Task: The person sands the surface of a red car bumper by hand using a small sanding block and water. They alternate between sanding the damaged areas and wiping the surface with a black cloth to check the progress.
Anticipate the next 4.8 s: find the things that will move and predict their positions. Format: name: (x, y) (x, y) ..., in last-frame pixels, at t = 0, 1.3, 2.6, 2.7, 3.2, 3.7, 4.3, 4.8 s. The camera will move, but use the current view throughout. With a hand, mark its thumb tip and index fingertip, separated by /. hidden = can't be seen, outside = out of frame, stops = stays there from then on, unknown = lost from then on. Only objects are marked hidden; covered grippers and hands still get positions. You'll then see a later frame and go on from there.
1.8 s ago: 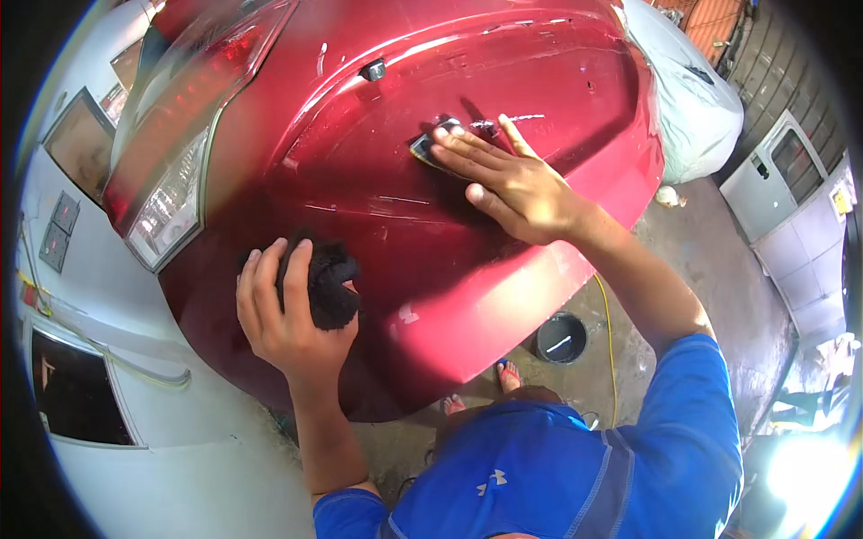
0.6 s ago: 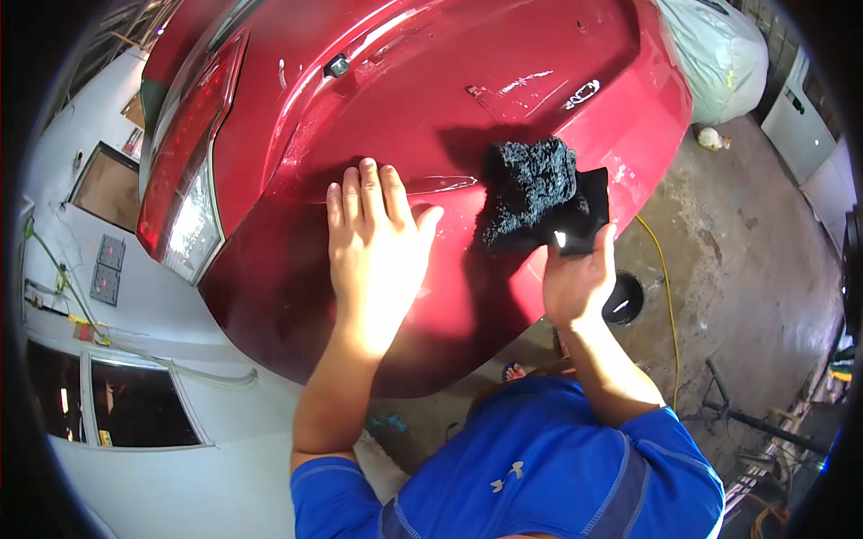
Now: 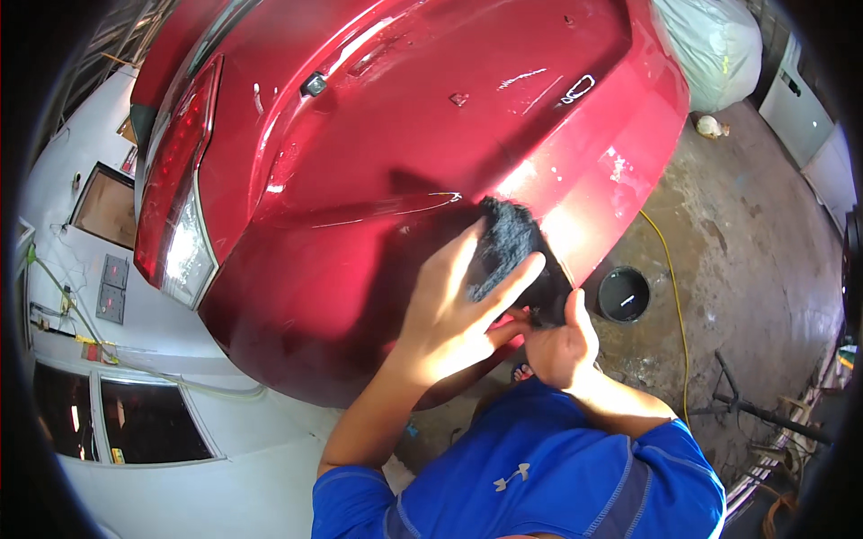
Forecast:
black cloth: (503, 245) (312, 217) (293, 249) (296, 243) (290, 255) (297, 242) stops
sanding block with black sandpaper: (546, 294) (565, 32) outside outside outside (556, 5) outside outside
left hand: (516, 317)/(533, 258) (342, 228)/(287, 202) (312, 253)/(263, 240) (310, 251)/(261, 240) (308, 256)/(256, 249) (314, 256)/(262, 246) (313, 252)/(263, 244) (307, 256)/(257, 249)
right hand: (582, 295)/(536, 266) (520, 86)/(522, 48) (608, 1)/outside (603, 26)/outside outside (581, 30)/outside (589, 8)/outside (583, 12)/outside

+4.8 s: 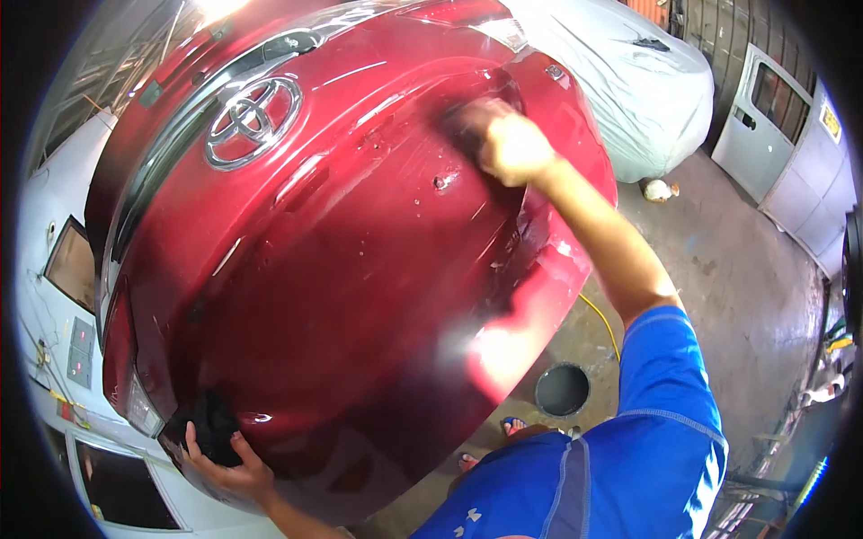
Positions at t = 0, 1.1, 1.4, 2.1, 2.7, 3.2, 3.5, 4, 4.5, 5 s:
black cloth: (213, 426) (211, 426) (218, 401) (244, 331) (269, 341) (273, 335) (267, 347) (273, 334) stops
sanding block with black sandpaper: (465, 125) (496, 100) (436, 191) (497, 199) (522, 201) (518, 97) (505, 156) (526, 83) (462, 244) (466, 226)
left hand: (225, 434)/(189, 426) (223, 424)/(188, 419) (275, 345)/(242, 325) (284, 341)/(260, 309) stops
right hand: (478, 145)/(462, 123) (514, 122)/(502, 93) (466, 182)/(465, 160) (502, 237)/(487, 213) (504, 229)/(518, 212) (503, 106)/(512, 97) (502, 148)/(510, 140) (522, 102)/(522, 97) (486, 234)/(480, 227) (491, 210)/(482, 202)

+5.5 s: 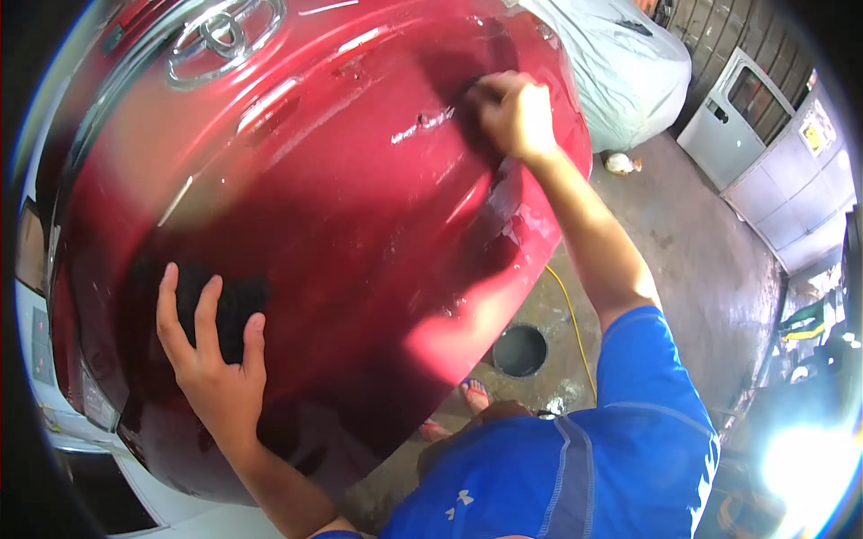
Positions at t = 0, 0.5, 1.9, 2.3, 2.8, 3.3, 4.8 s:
black cloth: (227, 313) (217, 311) (187, 339) (188, 337) (177, 351) (139, 387) (130, 423)
sanding block with black sandpaper: (480, 98) (430, 74) (325, 212) (471, 63) (404, 169) (327, 157) (171, 375)
left hand: (244, 320)/(210, 286) (235, 320)/(204, 287) (216, 348)/(168, 307) (212, 347)/(166, 312) (200, 346)/(164, 315) (147, 377)/(110, 366) (135, 408)/(107, 411)
right hand: (456, 109)/(459, 103) (423, 77)/(425, 73) (357, 198)/(350, 191) (446, 74)/(445, 68) (406, 174)/(404, 168) (291, 172)/(296, 169) (180, 393)/(178, 378)

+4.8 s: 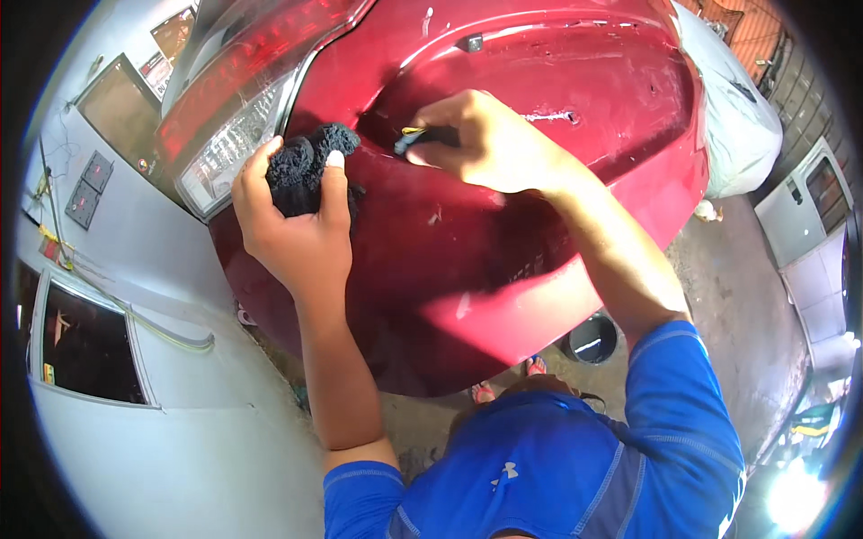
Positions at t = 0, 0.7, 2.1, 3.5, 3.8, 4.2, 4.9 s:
black cloth: (305, 171) (302, 174) (289, 185) (276, 196) (264, 199) (268, 203) (262, 208)
sanding block with black sandpaper: (426, 140) (434, 146) (655, 138) (654, 132) (654, 105) (621, 90) (611, 108)
left hand: (332, 157)/(279, 142) (326, 154)/(276, 144) (309, 167)/(268, 153) (279, 183)/(245, 175) (277, 185)/(242, 175) (282, 185)/(250, 173) (276, 188)/(241, 177)
right hand: (427, 161)/(424, 151) (421, 160)/(414, 150) (641, 142)/(642, 136) (640, 145)/(639, 135) (630, 128)/(621, 109) (622, 106)/(622, 91) (599, 118)/(612, 110)

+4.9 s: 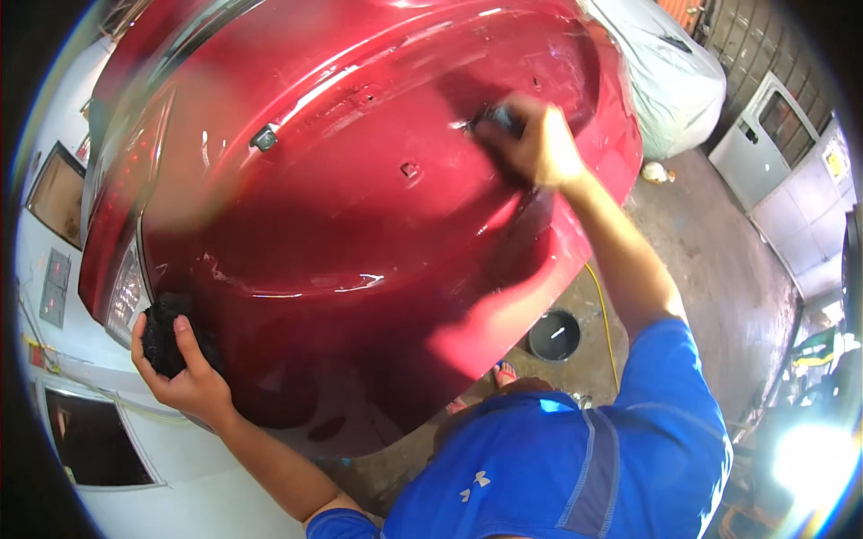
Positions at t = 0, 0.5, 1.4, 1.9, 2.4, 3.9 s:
black cloth: (169, 337) (175, 328) (179, 311) (194, 326) (263, 448) (467, 52)
sanding block with black sandpaper: (502, 121) (389, 179) (340, 213) (332, 155) (325, 195) (619, 372)
left hand: (173, 318)/(146, 314) (182, 310)/(151, 308) (197, 294)/(155, 297) (211, 313)/(168, 311) (279, 433)/(250, 440) (520, 67)/(506, 38)
right hand: (489, 138)/(505, 123) (391, 205)/(397, 189) (318, 243)/(329, 225) (324, 152)/(344, 134) (317, 180)/(337, 162) (617, 366)/(625, 376)

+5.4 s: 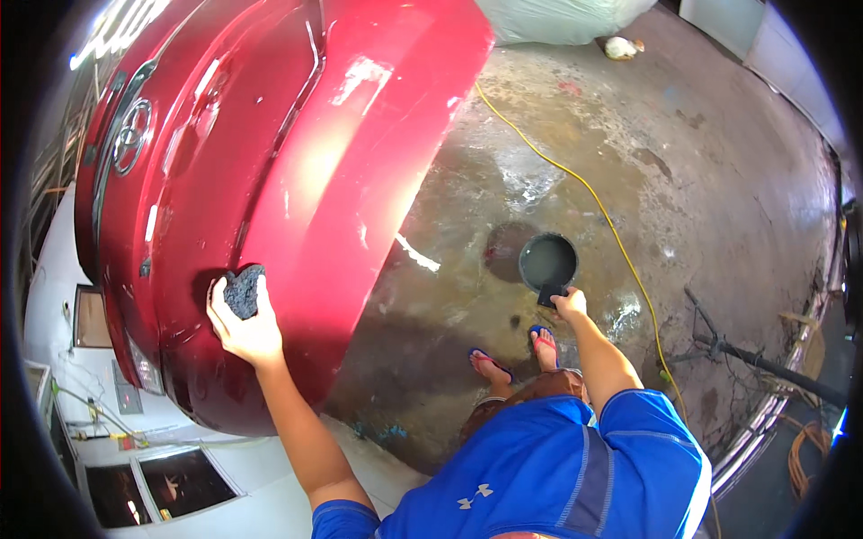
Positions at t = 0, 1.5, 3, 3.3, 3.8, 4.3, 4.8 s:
black cloth: (243, 291) (461, 306) hidden hidden hidden hidden hidden
sanding block with black sandpaper: (553, 294) hidden (572, 298) (553, 313) (548, 286) (523, 251) (561, 279)
left hand: (258, 276)/(221, 276) (453, 290)/(433, 273) (551, 265)/(551, 248) (544, 339)/(584, 295) (516, 323)/(499, 269) (555, 296)/(554, 261) (551, 284)/(557, 253)
right hand: (553, 298)/(560, 294) (546, 340)/(552, 340) (561, 316)/(583, 290) (557, 334)/(569, 296) (562, 300)/(570, 265) (538, 270)/(525, 222) (576, 281)/(576, 257)

